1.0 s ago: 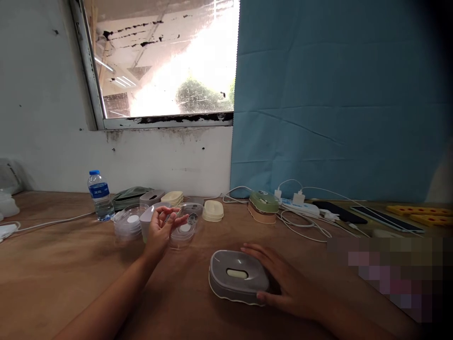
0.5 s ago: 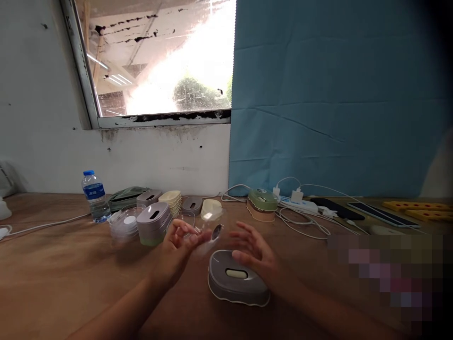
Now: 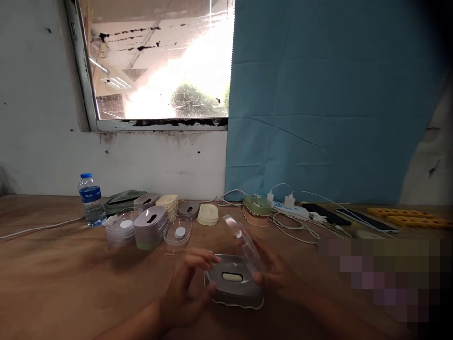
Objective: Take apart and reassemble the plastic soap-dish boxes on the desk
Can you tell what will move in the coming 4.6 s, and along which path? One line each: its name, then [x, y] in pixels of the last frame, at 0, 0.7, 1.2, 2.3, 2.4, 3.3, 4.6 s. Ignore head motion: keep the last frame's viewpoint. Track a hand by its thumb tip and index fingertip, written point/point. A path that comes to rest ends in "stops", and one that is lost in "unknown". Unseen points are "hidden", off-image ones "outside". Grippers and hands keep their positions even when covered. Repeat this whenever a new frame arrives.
grey soap dish with cream base: [234, 280] [234, 281] [234, 280] [232, 248] [232, 248] [233, 248] [235, 214]
clear plastic lid: [243, 246] [235, 269] [235, 270] [232, 242] [232, 242] [234, 241] [235, 209]
left hand: [213, 283]/[212, 270] [216, 269]/[213, 256] [216, 267]/[214, 258] [200, 262]/[203, 258] stops
right hand: [254, 276]/[239, 229] [254, 317]/[230, 258] [249, 312]/[229, 257] [229, 251]/[230, 231] [232, 251]/[231, 231] [242, 261]/[234, 230] [205, 219]/[205, 214]

